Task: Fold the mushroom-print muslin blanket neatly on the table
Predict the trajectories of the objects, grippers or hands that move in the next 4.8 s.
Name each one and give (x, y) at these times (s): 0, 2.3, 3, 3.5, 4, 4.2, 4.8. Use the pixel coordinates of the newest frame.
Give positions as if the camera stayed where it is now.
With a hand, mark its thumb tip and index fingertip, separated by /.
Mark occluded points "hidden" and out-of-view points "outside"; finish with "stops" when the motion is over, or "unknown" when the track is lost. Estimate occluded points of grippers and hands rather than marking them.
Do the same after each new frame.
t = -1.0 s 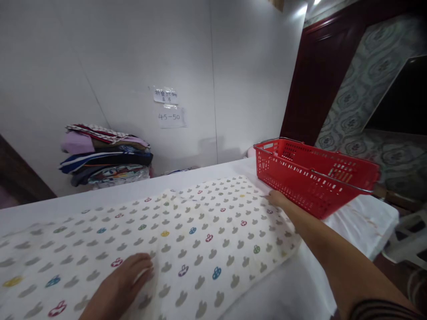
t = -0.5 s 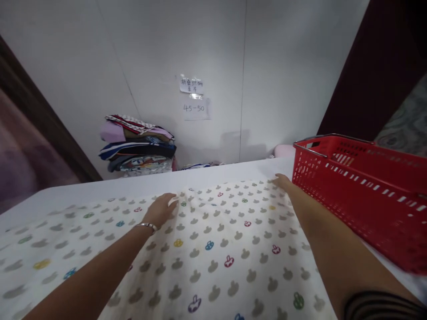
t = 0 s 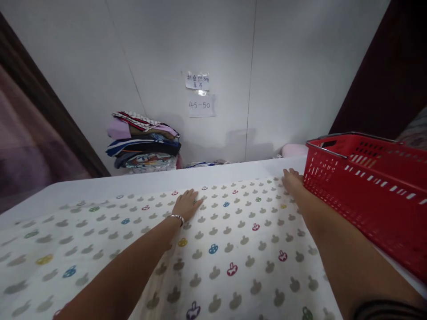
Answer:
mushroom-print muslin blanket: (170, 249) (169, 234) (177, 229) (167, 242) (166, 241) (168, 239) (168, 244)
left hand: (201, 201)/(198, 193) outside (193, 306)/(210, 286) (199, 314)/(212, 298) (202, 295)/(207, 290) (204, 301)/(208, 298) outside
right hand: (285, 178)/(284, 171) (332, 242)/(327, 232) (356, 256)/(353, 247) (316, 289)/(306, 276) (285, 276)/(275, 274) (282, 276)/(274, 274) (287, 294)/(278, 290)

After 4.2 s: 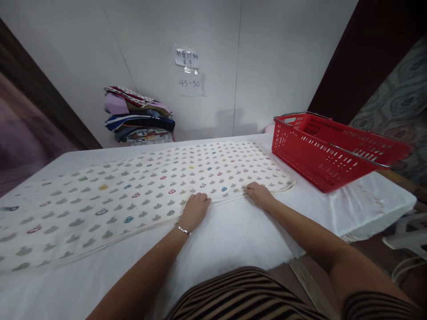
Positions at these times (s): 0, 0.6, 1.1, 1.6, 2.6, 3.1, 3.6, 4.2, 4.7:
mushroom-print muslin blanket: (181, 175) (182, 177) (183, 176) (183, 176) (180, 175) (182, 178) (182, 177) (181, 178) (185, 184)
left hand: (207, 200)/(208, 201) (207, 208)/(208, 209) (205, 205)/(209, 207) (203, 207)/(209, 208) (202, 204)/(208, 207) (202, 213)/(209, 214) (205, 216)/(211, 215) (207, 216)/(216, 214) (216, 220)/(218, 217)
right hand: (249, 191)/(245, 193) (250, 196)/(246, 197) (252, 196)/(247, 197) (250, 197)/(247, 198) (252, 192)/(249, 195) (259, 200)/(255, 204) (273, 196)/(268, 196) (296, 190)/(291, 190) (259, 209)/(252, 201)

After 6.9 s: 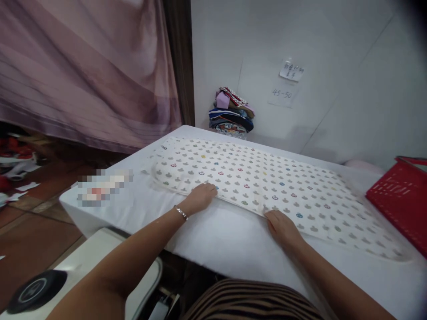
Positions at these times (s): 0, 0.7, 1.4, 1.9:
left hand: (211, 194)/(213, 199) (209, 203)/(212, 204) (189, 201)/(194, 200) (178, 202)/(182, 201)
right hand: (273, 222)/(264, 217) (253, 217)/(245, 214) (227, 211)/(220, 211) (216, 208)/(209, 208)

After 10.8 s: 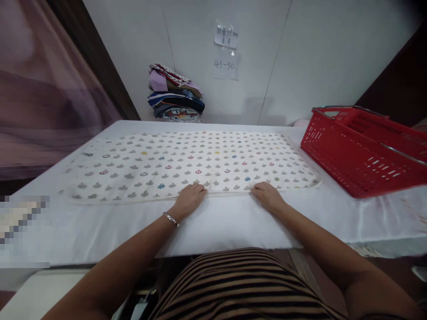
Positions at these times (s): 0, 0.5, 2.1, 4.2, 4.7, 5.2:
mushroom-print muslin blanket: (201, 160) (199, 159) (214, 161) (201, 164) (201, 163) (200, 154)
right hand: (255, 191)/(250, 192) (252, 190)/(248, 194) (187, 145)/(189, 141) (253, 136)/(256, 134) (266, 141)/(270, 140) (322, 175)/(322, 174)

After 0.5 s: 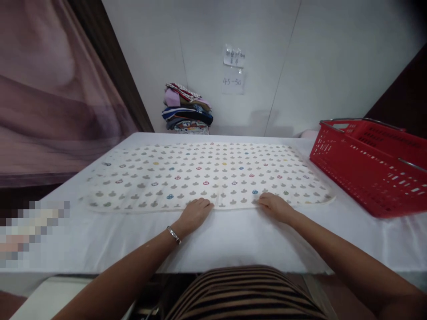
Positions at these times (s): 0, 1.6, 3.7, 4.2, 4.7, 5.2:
mushroom-print muslin blanket: (208, 171) (222, 172) (209, 175) (209, 173) (208, 165) (215, 166)
right hand: (260, 203)/(257, 208) (196, 156)/(198, 152) (260, 147)/(264, 146) (274, 152)/(278, 151) (336, 189)/(336, 189) (310, 201)/(304, 198)

